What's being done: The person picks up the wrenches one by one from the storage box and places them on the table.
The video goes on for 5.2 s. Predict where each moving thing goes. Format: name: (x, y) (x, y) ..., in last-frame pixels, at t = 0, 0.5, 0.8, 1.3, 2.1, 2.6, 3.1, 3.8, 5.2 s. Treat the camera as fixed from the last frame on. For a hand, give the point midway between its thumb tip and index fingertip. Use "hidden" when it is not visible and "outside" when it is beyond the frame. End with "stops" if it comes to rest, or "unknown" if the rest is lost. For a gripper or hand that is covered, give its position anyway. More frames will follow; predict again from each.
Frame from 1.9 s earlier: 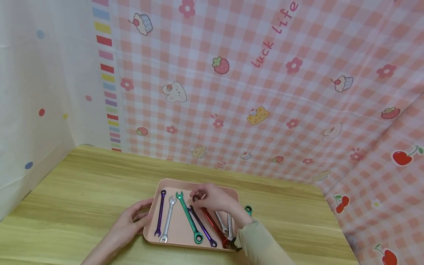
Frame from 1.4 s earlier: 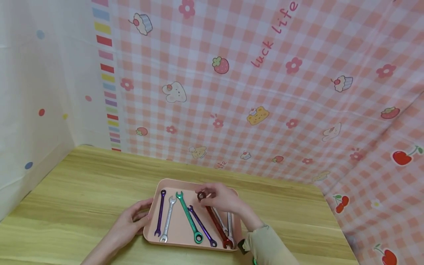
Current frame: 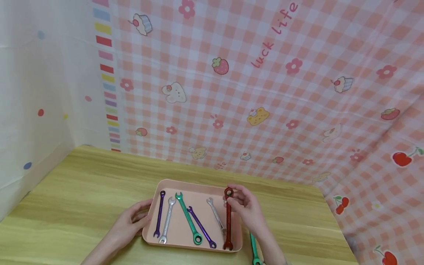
red ratchet wrench: (229, 218) (238, 214) (251, 212) (263, 216) (268, 224) (271, 227) (268, 231) (268, 232) (263, 235)
right hand: (226, 190) (243, 185) (255, 183) (266, 186) (267, 191) (268, 193) (264, 198) (263, 202) (256, 210)

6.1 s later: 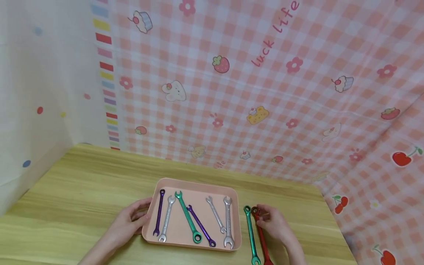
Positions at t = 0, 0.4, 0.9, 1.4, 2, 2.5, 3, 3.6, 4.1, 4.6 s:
red ratchet wrench: (262, 237) (262, 238) (261, 238) (261, 238) (255, 214) stops
right hand: (254, 210) (254, 210) (253, 210) (253, 210) (251, 198) (243, 198) (234, 201) (223, 203) (209, 196) (196, 197)

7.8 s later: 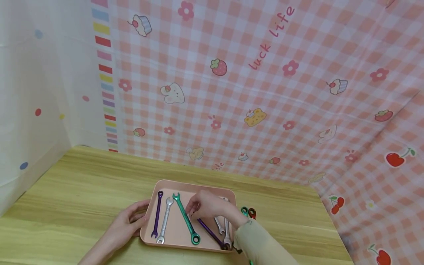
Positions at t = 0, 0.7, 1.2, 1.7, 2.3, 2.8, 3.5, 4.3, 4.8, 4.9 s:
purple ratchet wrench: (208, 230) (216, 229) (221, 227) (225, 227) (227, 222) (242, 213) (272, 209) (276, 220) (274, 228) (274, 228)
right hand: (190, 213) (199, 213) (209, 207) (217, 206) (223, 201) (242, 190) (272, 184) (270, 193) (265, 201) (264, 202)

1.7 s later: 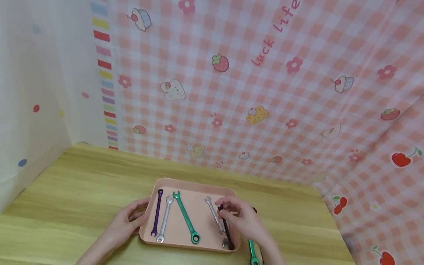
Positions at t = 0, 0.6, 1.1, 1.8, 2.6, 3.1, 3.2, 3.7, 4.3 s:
purple ratchet wrench: (226, 227) (228, 222) (243, 213) (273, 210) (278, 220) (275, 228) (275, 229) (274, 232) (271, 237)
right hand: (217, 205) (224, 201) (244, 189) (274, 184) (272, 192) (266, 201) (265, 202) (263, 206) (262, 212)

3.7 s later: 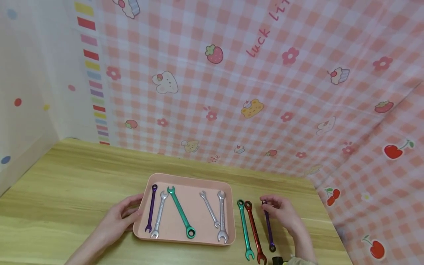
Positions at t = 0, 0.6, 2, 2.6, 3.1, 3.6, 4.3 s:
purple ratchet wrench: (268, 225) (266, 231) (264, 233) (264, 234) (266, 234) stops
right hand: (258, 200) (257, 206) (254, 209) (254, 209) (254, 209) stops

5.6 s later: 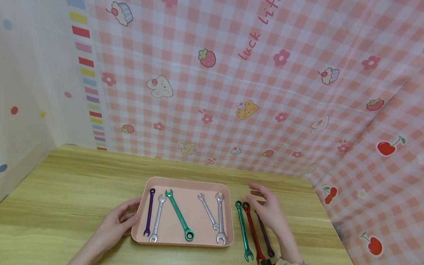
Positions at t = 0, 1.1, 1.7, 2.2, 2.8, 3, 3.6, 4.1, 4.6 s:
right hand: (245, 187) (225, 189) (201, 185) (186, 184) (173, 184) (170, 185) (166, 190) stops

